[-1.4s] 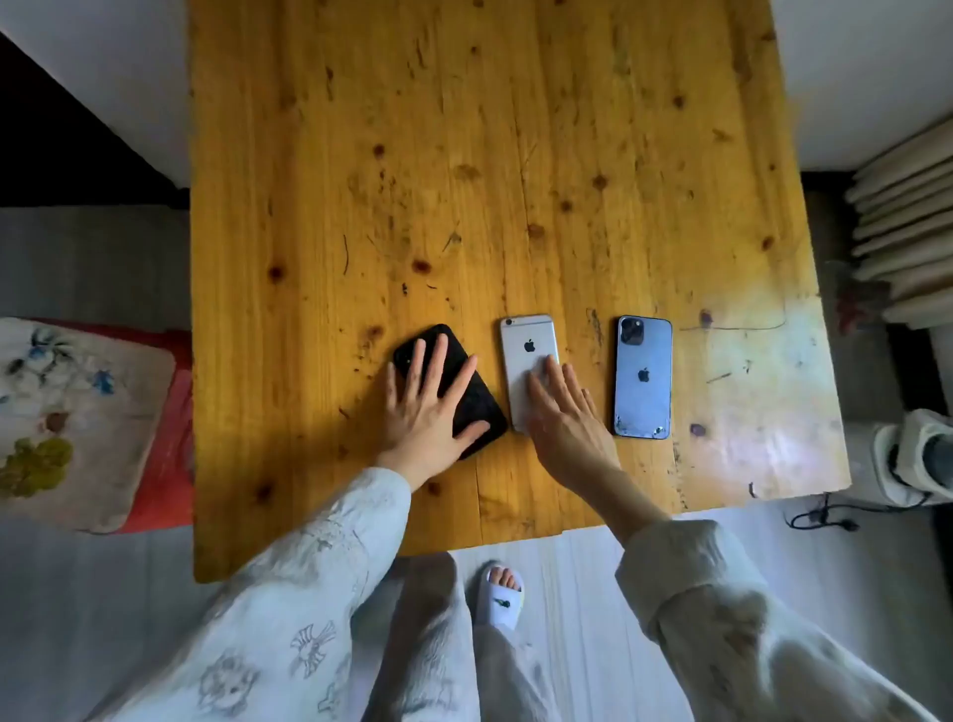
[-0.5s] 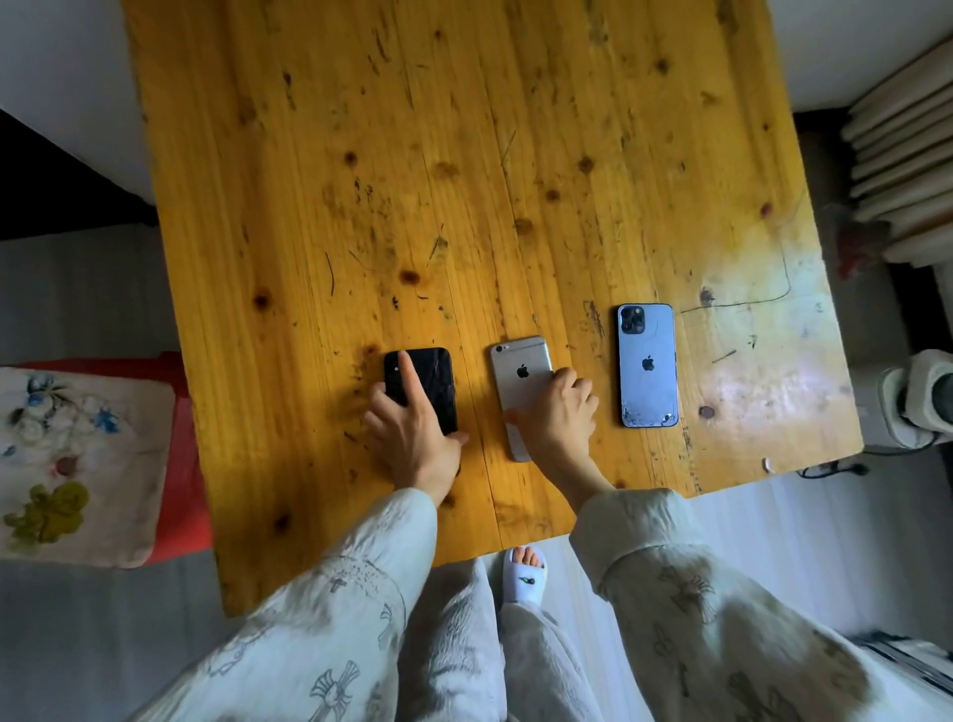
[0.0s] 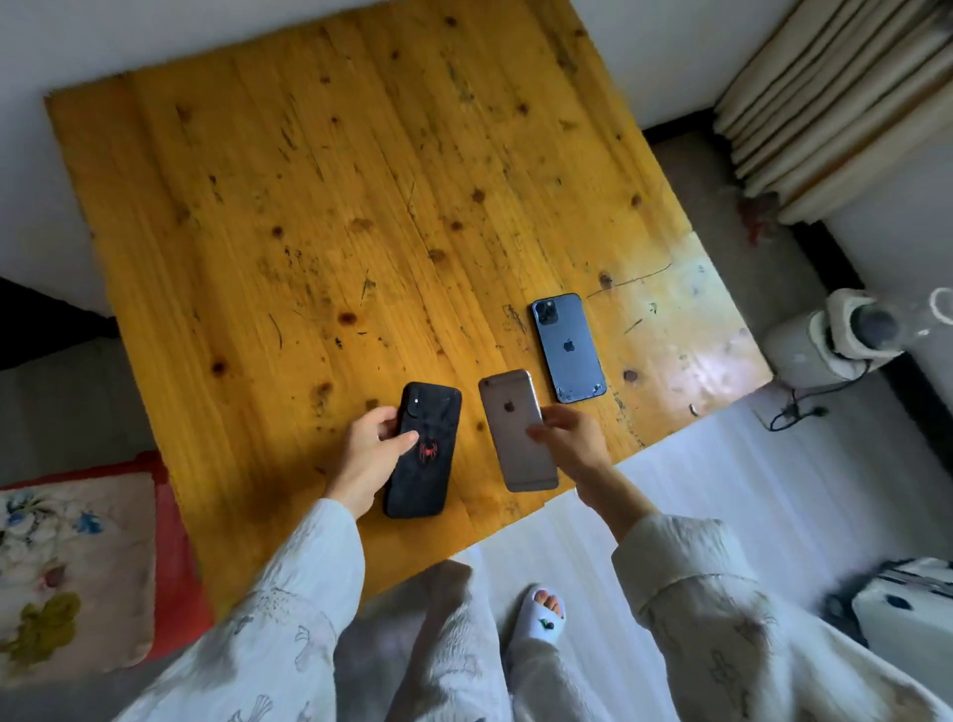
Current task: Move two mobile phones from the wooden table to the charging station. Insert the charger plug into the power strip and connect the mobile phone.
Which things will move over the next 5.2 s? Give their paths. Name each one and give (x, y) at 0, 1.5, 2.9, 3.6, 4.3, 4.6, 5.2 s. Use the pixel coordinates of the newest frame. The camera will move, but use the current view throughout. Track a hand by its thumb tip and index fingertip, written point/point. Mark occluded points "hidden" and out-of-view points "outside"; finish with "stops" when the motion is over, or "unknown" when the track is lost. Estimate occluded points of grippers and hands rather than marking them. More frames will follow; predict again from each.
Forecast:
black phone with red emblem: (423, 450) outside hidden outside outside outside outside
silver iPhone: (518, 430) outside hidden outside outside outside outside
left hand: (412, 432)/(395, 405) outside unknown

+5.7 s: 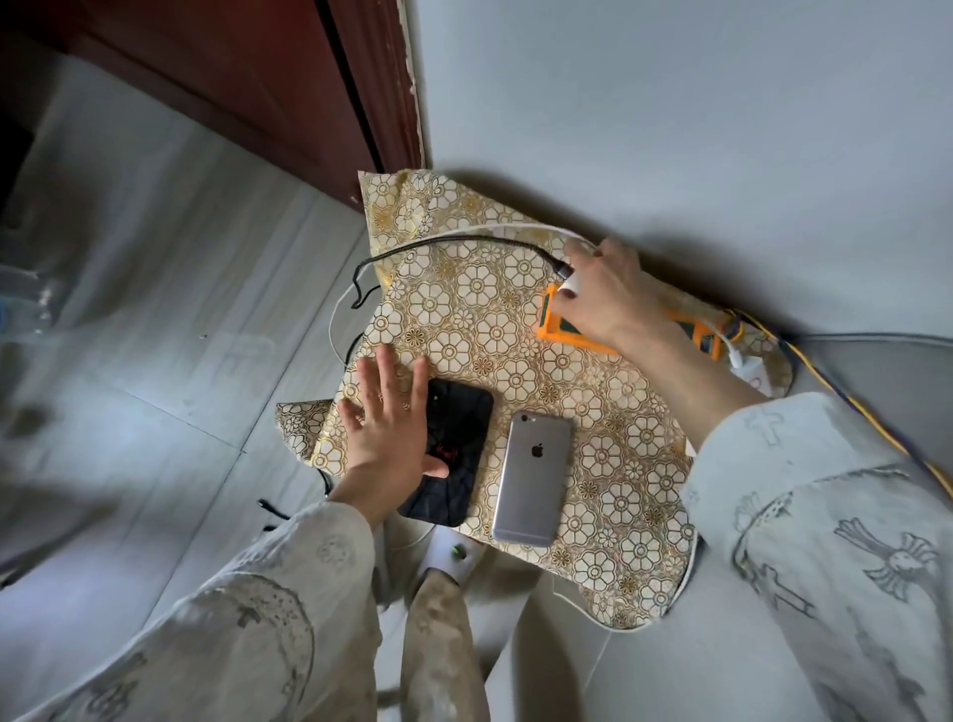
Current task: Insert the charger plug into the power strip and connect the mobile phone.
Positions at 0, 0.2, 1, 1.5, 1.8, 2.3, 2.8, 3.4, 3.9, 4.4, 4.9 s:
small white charger plug: (570, 283) (593, 283) (582, 320) (612, 306) (608, 307) (607, 308) (596, 314) stops
black multi-head charging cable: (380, 259) (399, 247) (401, 256) (407, 258) (406, 259) (409, 257) (403, 260) (404, 265) (393, 268) (369, 275) (278, 342)
left hand: (451, 468)/(415, 353) (453, 469)/(416, 353) (452, 468)/(417, 353) (452, 468)/(416, 353) (453, 468)/(417, 353) (450, 467)/(418, 353) (451, 467)/(422, 349) (452, 466)/(418, 347) (452, 465)/(421, 346) (331, 454)/(329, 393) (301, 383)/(294, 323)
right hand: (552, 291)/(571, 244) (579, 283)/(582, 281) (571, 335)/(568, 320) (609, 318)/(608, 278) (602, 323)/(603, 284) (603, 331)/(601, 289) (584, 336)/(601, 286) (583, 335)/(592, 293) (570, 347)/(611, 342) (399, 303)/(399, 257) (305, 341)/(305, 349)

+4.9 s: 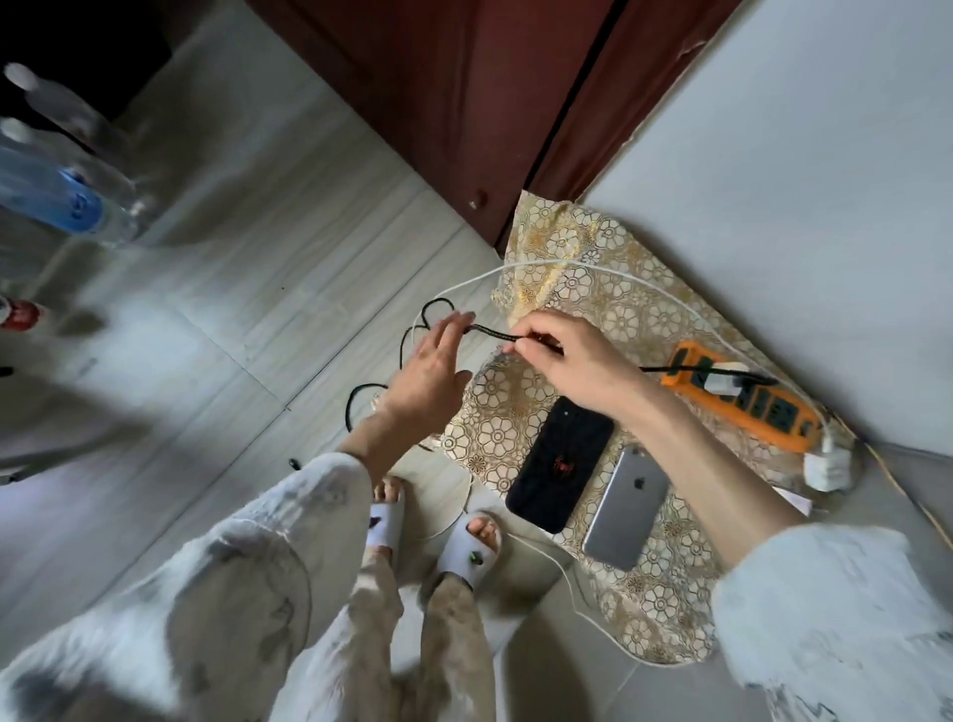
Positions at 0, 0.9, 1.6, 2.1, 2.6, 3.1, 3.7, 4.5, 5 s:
black multi-head charging cable: (494, 333) (623, 475) hidden hidden hidden hidden hidden hidden hidden
left hand: (461, 370)/(467, 314) (670, 361)/(719, 382) unknown
right hand: (517, 340)/(504, 344) (557, 509)/(542, 534) unknown

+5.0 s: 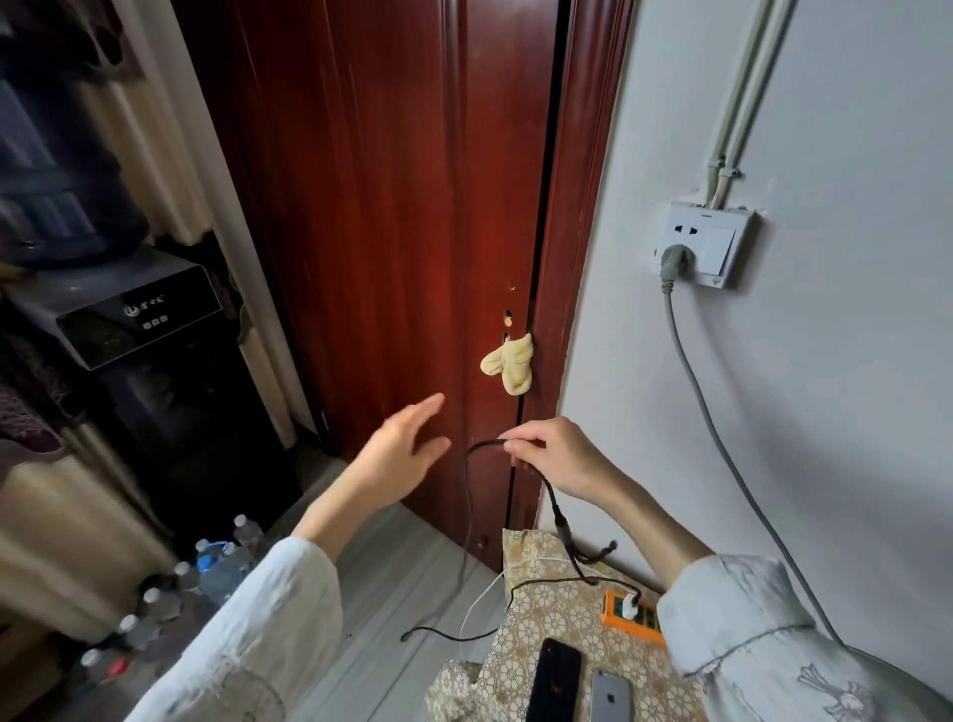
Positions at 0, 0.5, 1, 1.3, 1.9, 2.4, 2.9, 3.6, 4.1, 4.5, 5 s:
black phone with red emblem: (555, 683) (555, 683) (555, 683) (555, 683) (555, 683) (555, 683) (555, 683) (555, 683) (554, 684) (543, 682) (527, 664)
black multi-head charging cable: (499, 442) (479, 421) (506, 455) (491, 462) (509, 484) (491, 513) (464, 595) (444, 716) outside outside (475, 718)
left hand: (444, 442)/(443, 402) (440, 409)/(456, 413) (479, 447)/(484, 464) (471, 460)/(483, 464) (464, 428)/(473, 416) (478, 433)/(483, 423) (413, 521)/(423, 515) (451, 676)/(464, 690) (480, 703)/(489, 714) (487, 690)/(493, 690) (486, 683)/(495, 679)
right hand: (505, 438)/(492, 440) (492, 485)/(495, 498) (529, 460)/(520, 447) (555, 449)/(567, 444) (493, 459)/(478, 467) (492, 468)/(475, 487) (497, 523)/(497, 529) (537, 657)/(548, 663) (527, 683)/(587, 677) (526, 665)/(541, 685) (516, 644)/(521, 663)

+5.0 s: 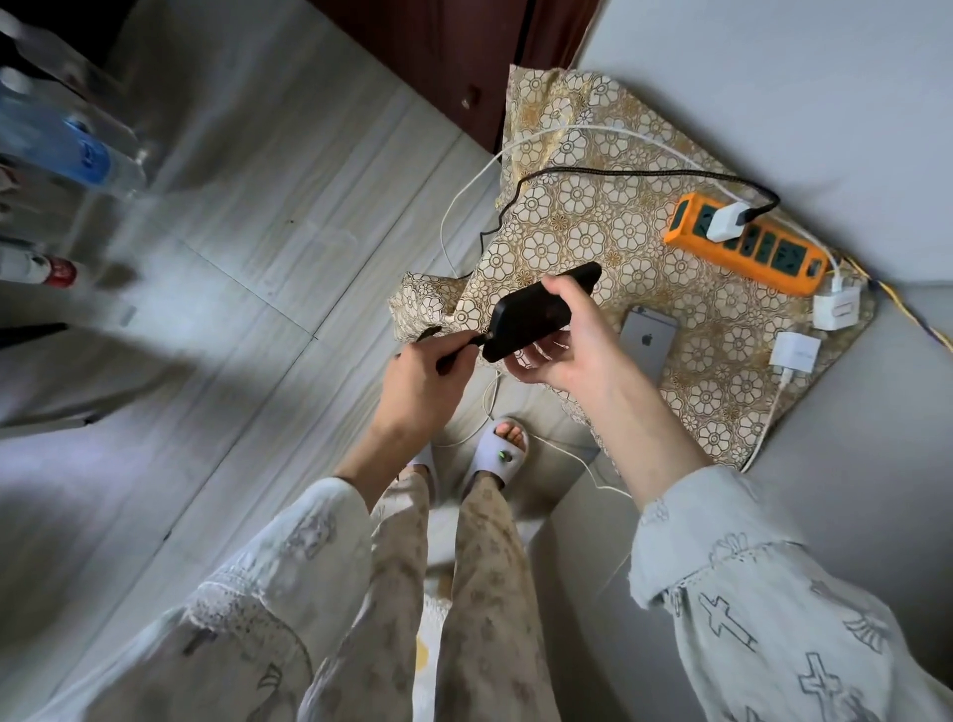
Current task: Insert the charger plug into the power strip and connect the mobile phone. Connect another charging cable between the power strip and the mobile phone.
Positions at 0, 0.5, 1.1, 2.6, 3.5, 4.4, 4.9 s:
black phone with red emblem: (541, 311) (533, 328) (543, 322) (533, 283) stops
large white charger plug: (835, 308) (835, 308) (835, 308) (835, 308) (793, 237) (763, 237) (766, 236)
white charging cable: (551, 130) (551, 130) (551, 130) (551, 130) (548, 146) (527, 220) (538, 223)
left hand: (469, 343)/(485, 334) (459, 352)/(466, 348) (480, 359)/(483, 358) (591, 337)/(617, 279) (597, 342)/(629, 266) stops
right hand: (528, 283)/(531, 307) (517, 301)/(520, 322) (521, 300)/(531, 323) (798, 314)/(813, 300) (776, 258)/(804, 213) (756, 254)/(770, 207) (751, 258)/(781, 199)

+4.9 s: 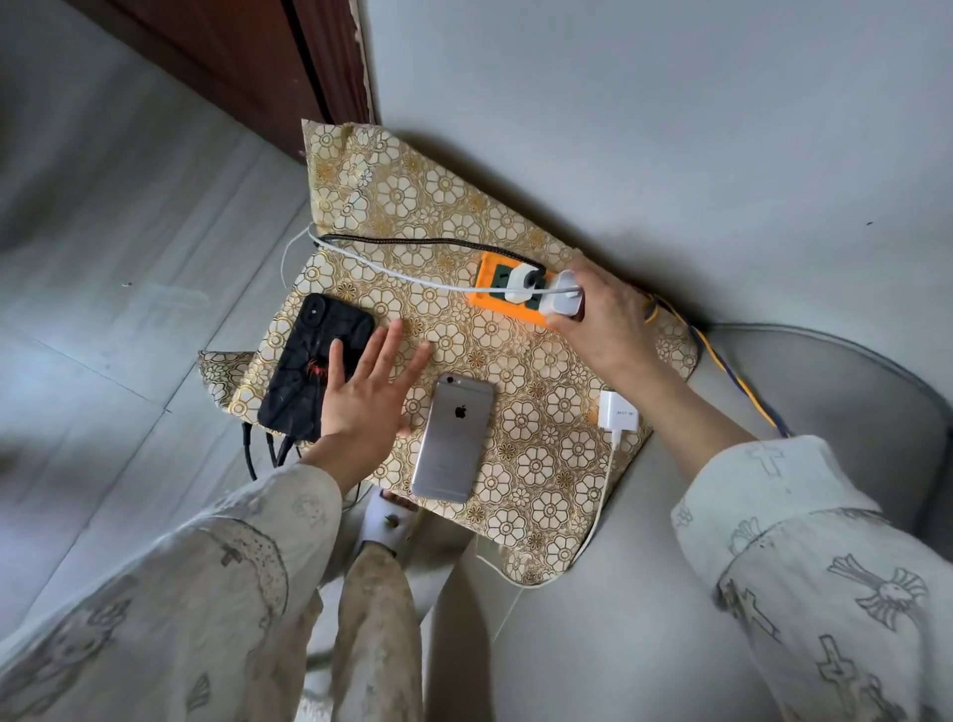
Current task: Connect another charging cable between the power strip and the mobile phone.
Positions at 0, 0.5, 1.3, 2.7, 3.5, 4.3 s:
white charging cable: (395, 272) (412, 253) (376, 346) (330, 353) (308, 380) (297, 387)
left hand: (411, 413)/(424, 332) (308, 398)/(342, 381) (203, 395)/(214, 402) (158, 350)/(173, 351) (163, 381)/(165, 387) (155, 398)/(154, 403)
right hand: (547, 320)/(571, 256) (364, 295)/(375, 249) (326, 430)/(322, 383) (214, 424)/(217, 401) (226, 404)/(226, 383) (222, 406)/(224, 381)

